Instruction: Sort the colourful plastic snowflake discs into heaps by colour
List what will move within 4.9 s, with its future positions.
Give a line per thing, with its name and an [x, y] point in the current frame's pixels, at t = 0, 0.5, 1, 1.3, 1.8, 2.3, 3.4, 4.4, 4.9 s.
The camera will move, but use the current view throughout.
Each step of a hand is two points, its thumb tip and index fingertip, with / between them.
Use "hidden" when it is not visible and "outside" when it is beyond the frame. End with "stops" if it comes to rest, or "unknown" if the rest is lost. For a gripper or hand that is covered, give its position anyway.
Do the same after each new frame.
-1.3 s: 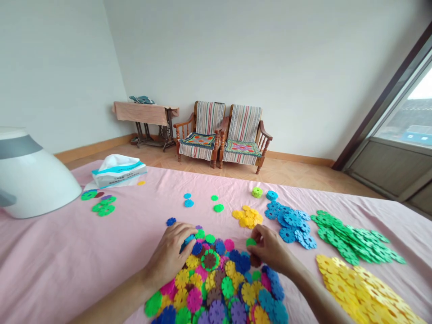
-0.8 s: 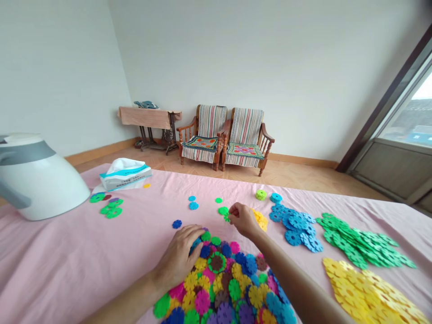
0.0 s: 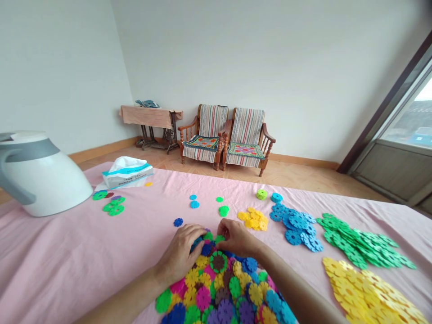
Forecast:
small green snowflake disc: [219, 239] [226, 212] [223, 216] stops
small green snowflake disc: [208, 236] [208, 236] [207, 237] [218, 220] [217, 211] stops
right hand: [221, 246]/[220, 237] [229, 215]/[226, 213] [212, 238]/[211, 234] [223, 220]/[222, 219] [226, 271]/[220, 256] [228, 257]/[224, 255] [277, 236]/[273, 238] [235, 236]/[235, 236] [223, 245]/[221, 240]

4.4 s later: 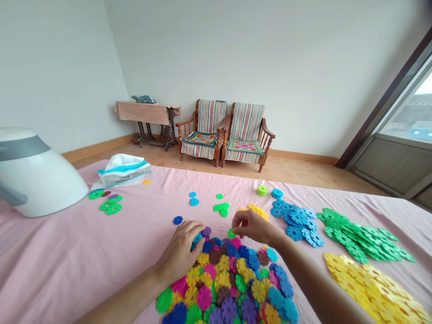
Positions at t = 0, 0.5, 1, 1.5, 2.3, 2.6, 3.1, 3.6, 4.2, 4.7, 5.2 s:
dark blue snowflake disc: [178, 220] [178, 220] [178, 220] [178, 220] [178, 220] [178, 220] [188, 225] [210, 246] hidden hidden hidden
light blue snowflake disc: hidden [217, 241] [220, 243] [231, 253] hidden hidden hidden hidden hidden hidden hidden
light blue snowflake disc: hidden hidden hidden hidden [192, 249] [192, 249] [192, 249] [192, 249] [192, 249] [198, 258] [200, 237]
left hand: [203, 239]/[210, 229] [203, 239]/[210, 229] [203, 238]/[210, 229] [203, 239]/[210, 230] [182, 225]/[193, 219] [177, 224]/[180, 217] [188, 224]/[187, 223] [209, 245]/[212, 244] [206, 243]/[207, 242] [200, 256]/[199, 253] [202, 243]/[204, 236]
right hand: [236, 234]/[236, 233] [224, 242]/[221, 237] [226, 245]/[223, 245] [237, 250]/[232, 254] [239, 239]/[229, 240] [241, 236]/[233, 237] stops

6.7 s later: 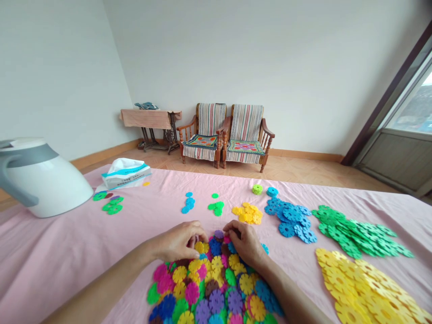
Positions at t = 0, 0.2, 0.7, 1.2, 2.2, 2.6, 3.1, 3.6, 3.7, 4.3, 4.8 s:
yellow snowflake disc: [200, 247] [203, 250] [195, 221] [183, 205] [182, 206] [194, 203] [234, 210] [235, 222] stops
purple snowflake disc: hidden hidden [219, 234] [219, 234] [219, 234] [219, 234] [219, 234] [220, 235] [220, 234] [214, 233] [203, 242]
left hand: [197, 257]/[207, 246] [198, 255]/[203, 247] [195, 220]/[196, 219] [204, 241]/[205, 238] [182, 208]/[183, 205] [195, 204]/[193, 203] [236, 204]/[237, 202] [216, 241]/[222, 237] [215, 240]/[223, 238] [215, 232]/[216, 234] [196, 243]/[200, 239]
right hand: [233, 232]/[224, 233] [233, 232]/[224, 233] [233, 231]/[224, 233] [233, 232]/[224, 233] [232, 231]/[224, 233] [236, 225]/[228, 224] [264, 227]/[259, 227] stops

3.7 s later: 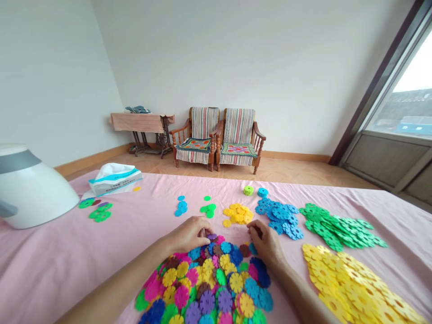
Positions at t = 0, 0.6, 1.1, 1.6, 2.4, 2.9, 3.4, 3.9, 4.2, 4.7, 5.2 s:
purple snowflake disc: [211, 237] [205, 236] [195, 245] [195, 245] [195, 245] [195, 245] hidden hidden hidden hidden hidden
brown snowflake disc: hidden hidden [186, 241] [184, 239] [166, 216] [164, 221] stops
brown snowflake disc: hidden [219, 240] [219, 240] [219, 240] [219, 240] [219, 240] [219, 240] [221, 247] [202, 224] [156, 220] [159, 222]
left hand: [207, 243]/[214, 240] [206, 234]/[207, 237] [187, 247]/[191, 242] [183, 244]/[185, 239] [167, 217]/[169, 217] [165, 218]/[169, 217] [220, 256]/[228, 241] [215, 247]/[218, 249] [195, 227]/[197, 228] [154, 219]/[154, 220] [219, 254]/[228, 252]

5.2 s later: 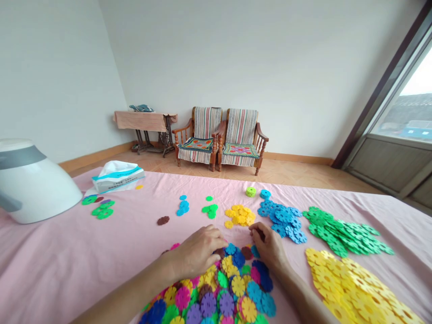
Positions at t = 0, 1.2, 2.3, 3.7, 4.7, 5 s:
brown snowflake disc: [219, 253] [170, 211] [161, 218] stops
brown snowflake disc: [246, 253] [246, 253] [233, 233] [167, 215] stops
light blue snowflake disc: hidden hidden hidden [193, 267] [195, 263] [205, 249]
left hand: [221, 256]/[230, 254] [173, 214]/[177, 215] [234, 239]/[237, 242] [188, 246]/[191, 248] [183, 265]/[189, 263] [197, 251]/[195, 253]
right hand: [255, 231]/[250, 231] [255, 231]/[250, 231] [259, 223]/[255, 224] [253, 229]/[250, 232] stops

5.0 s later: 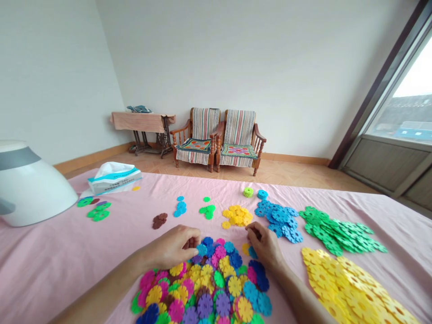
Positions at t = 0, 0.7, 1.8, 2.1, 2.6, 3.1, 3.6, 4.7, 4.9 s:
light blue snowflake disc: [201, 250] [202, 249] [185, 213] stops
light blue snowflake disc: [229, 247] [229, 247] [229, 247] [234, 247] [202, 228] [192, 207] [185, 196] stops
left hand: [194, 252]/[192, 254] [200, 247]/[193, 253] [223, 248]/[228, 246] [233, 250]/[233, 254] [208, 233]/[206, 234] [193, 208]/[196, 207] [200, 221]/[202, 223] [191, 259]/[198, 252] [188, 253]/[193, 251]

